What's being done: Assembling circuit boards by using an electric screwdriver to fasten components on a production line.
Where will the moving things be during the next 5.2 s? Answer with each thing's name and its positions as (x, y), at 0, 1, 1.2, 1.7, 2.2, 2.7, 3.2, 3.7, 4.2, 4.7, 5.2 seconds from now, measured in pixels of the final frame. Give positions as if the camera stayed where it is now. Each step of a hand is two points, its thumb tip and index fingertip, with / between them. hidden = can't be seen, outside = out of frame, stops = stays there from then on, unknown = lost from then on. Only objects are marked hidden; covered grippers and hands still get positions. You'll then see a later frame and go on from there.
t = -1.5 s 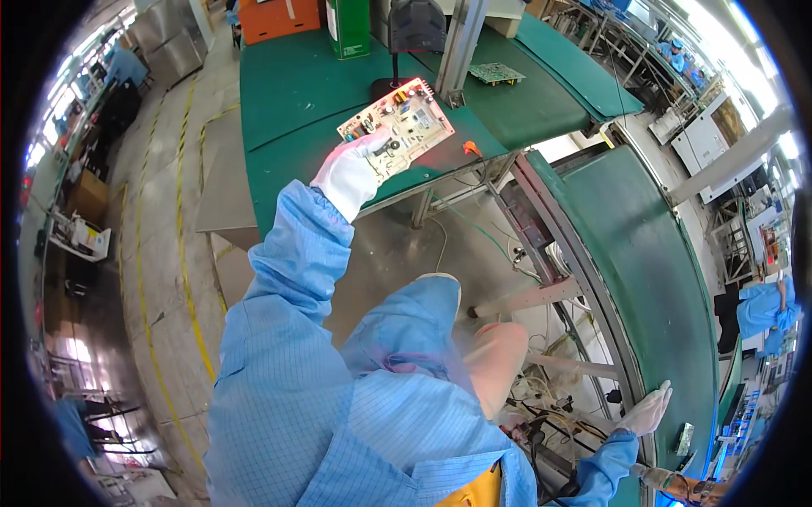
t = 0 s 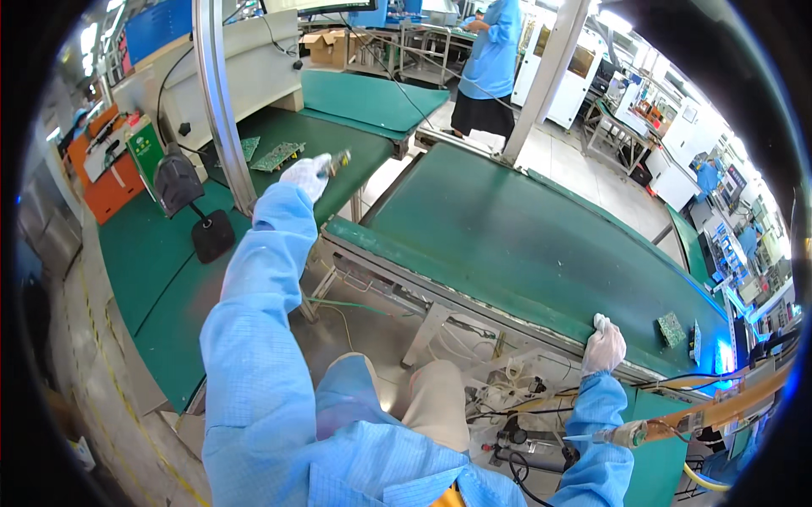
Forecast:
cream and green circuit board: (335, 164) (282, 169) stops
cream and green circuit board: (670, 330) (670, 330) (670, 330) (659, 311) (603, 307) (565, 388) (530, 404) (375, 318) (283, 302) (217, 272) (226, 272)
left hand: (321, 179)/(324, 163) (527, 275)/(521, 249) (524, 278)/(517, 256) (525, 275)/(515, 268) (548, 284)/(546, 256) (554, 340)/(560, 275) (526, 380)/(546, 333) (371, 310)/(386, 275) (302, 311)/(307, 278) (228, 281)/(235, 262) (229, 276)/(239, 262)
right hand: (602, 328)/(599, 321) (633, 313)/(641, 302) (672, 331)/(681, 313) (662, 314)/(660, 305) (651, 283)/(629, 285) (593, 321)/(581, 320) (607, 283)/(587, 269) (607, 322)/(612, 305) (609, 322)/(613, 308) stops

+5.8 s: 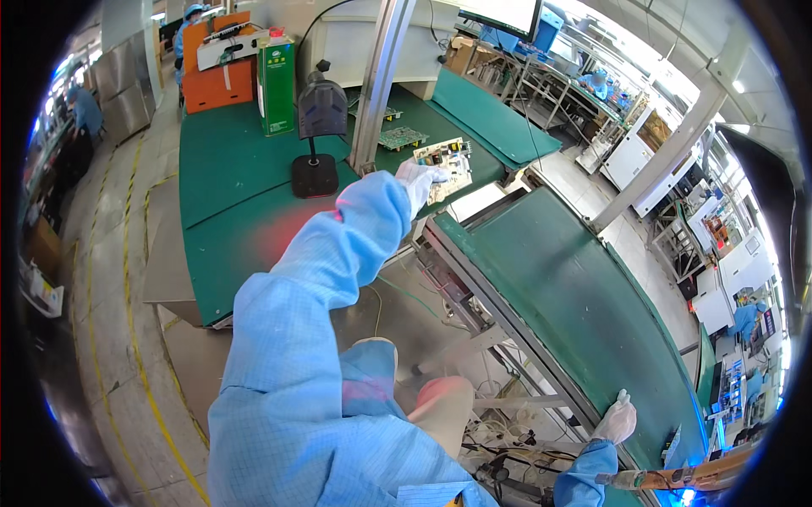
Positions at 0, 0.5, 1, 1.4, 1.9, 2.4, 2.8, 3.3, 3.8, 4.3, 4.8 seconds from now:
cream and green circuit board: (443, 169) (438, 173) (426, 164) stops
cream and green circuit board: (671, 444) (671, 444) (671, 444) (671, 444) (671, 444) (671, 444) (673, 433) (671, 427) (667, 427) (669, 408) (647, 409)
left hand: (445, 173)/(446, 166) (415, 172)/(418, 159) (547, 275)/(552, 260) (557, 309)/(555, 288) (553, 307)/(546, 293) (552, 306)/(545, 297) (551, 306)/(544, 298) (550, 305)/(543, 299) (552, 306)/(542, 302) (551, 303)/(549, 295) (612, 376)/(612, 355)
right hand: (625, 395)/(621, 403) (621, 401)/(619, 398) (619, 401)/(618, 395) (618, 401)/(616, 395) (641, 392)/(643, 392) (654, 444)/(671, 437) (660, 438)/(677, 438) (662, 428)/(660, 435) (665, 431)/(669, 430) (686, 394)/(688, 404) (669, 376)/(666, 390)

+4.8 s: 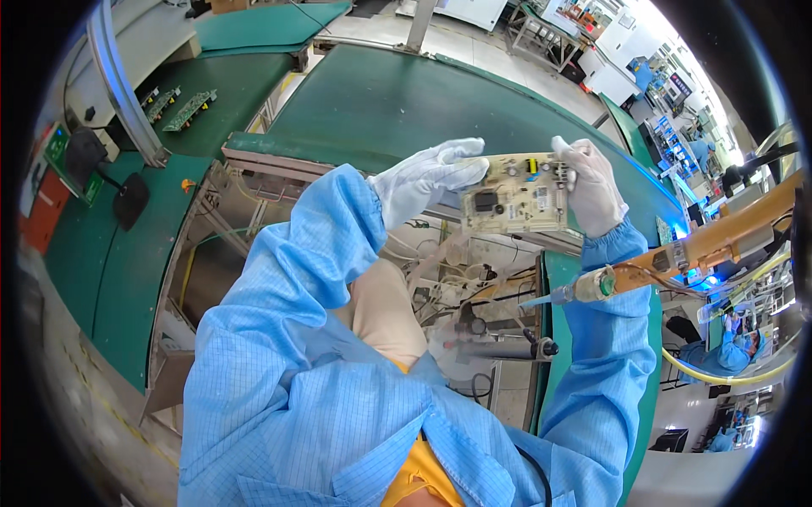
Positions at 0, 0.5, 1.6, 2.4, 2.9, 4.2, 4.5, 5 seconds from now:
cream and green circuit board: (514, 194) (506, 204) (398, 191) (388, 35) (402, 60) (311, 77) (280, 94) (247, 84)
left hand: (479, 174)/(478, 152) (469, 206)/(445, 165) (409, 206)/(369, 191) (403, 52)/(375, 34) (393, 79)/(389, 56) (321, 95)/(312, 82) (296, 104)/(287, 93) (255, 100)/(254, 88)
right hand: (565, 145)/(574, 162) (602, 164)/(597, 164) (625, 181)/(627, 186) (629, 188)/(630, 193) (623, 190)/(624, 196) (626, 187)/(624, 193) (631, 190)/(627, 195) (626, 185)/(623, 191)

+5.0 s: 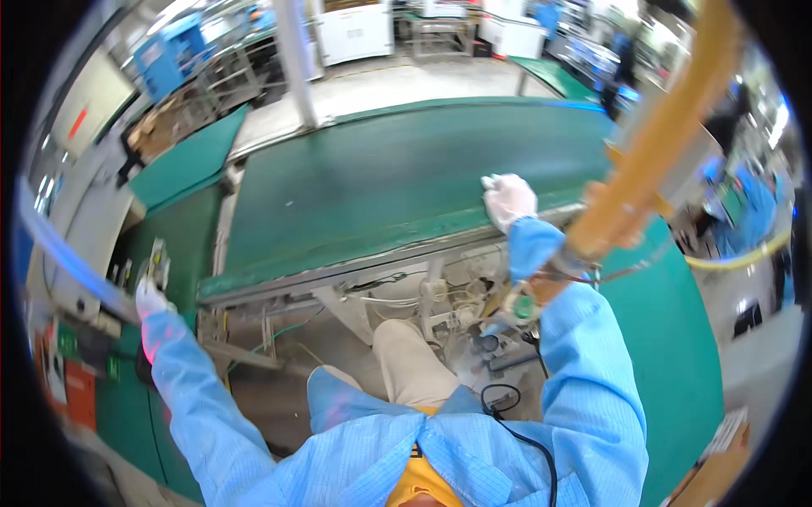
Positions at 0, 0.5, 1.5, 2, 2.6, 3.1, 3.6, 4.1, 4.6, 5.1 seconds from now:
cream and green circuit board: (157, 265) (285, 202) (370, 211) stops
left hand: (161, 279)/(158, 271) (264, 221)/(255, 198) (320, 198)/(334, 192) (322, 193)/(337, 190) (321, 195)/(334, 190) stops
right hand: (495, 181)/(502, 188) (505, 181)/(512, 185) (515, 187)/(518, 185) (512, 182)/(520, 184) (516, 188)/(519, 185) (516, 188)/(519, 186) (515, 188)/(519, 186) stops

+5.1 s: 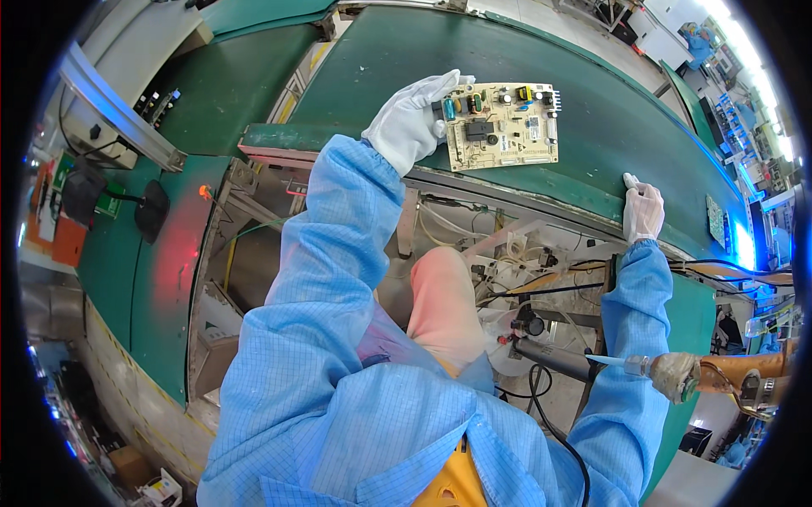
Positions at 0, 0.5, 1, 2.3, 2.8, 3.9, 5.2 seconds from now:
right hand: (631, 182)/(634, 191) (632, 184)/(634, 190) (633, 184)/(638, 179) (626, 173)/(650, 156) (624, 201)/(640, 184) (635, 206)/(638, 203) (645, 172)/(654, 173)

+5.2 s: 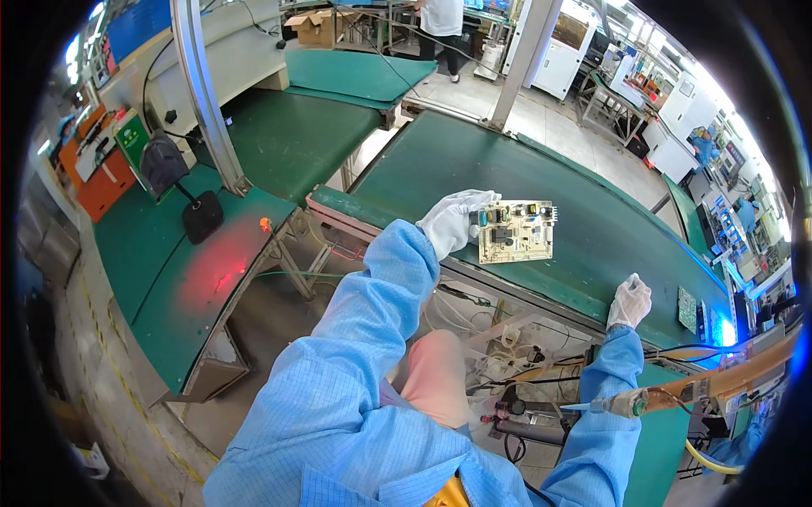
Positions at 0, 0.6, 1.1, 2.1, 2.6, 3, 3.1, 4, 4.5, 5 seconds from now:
cream and green circuit board: (515, 231) (515, 231) (515, 232) (517, 232) (519, 232) (514, 232) (523, 229) (244, 123) hidden hidden
left hand: (486, 193)/(496, 198) (486, 192)/(494, 197) (485, 193)/(494, 199) (491, 195)/(502, 199) (492, 197)/(501, 201) (489, 200)/(497, 201) (495, 199)/(505, 200) (251, 139)/(251, 138) (457, 195)/(461, 174) (522, 240)/(525, 231)
right hand: (628, 276)/(637, 276) (628, 279)/(631, 285) (609, 274)/(626, 267) (608, 272)/(623, 266) (605, 281)/(617, 268) (601, 281)/(612, 267) (611, 277)/(620, 267) (595, 260)/(603, 258) (604, 276)/(609, 283) (602, 273)/(599, 280)

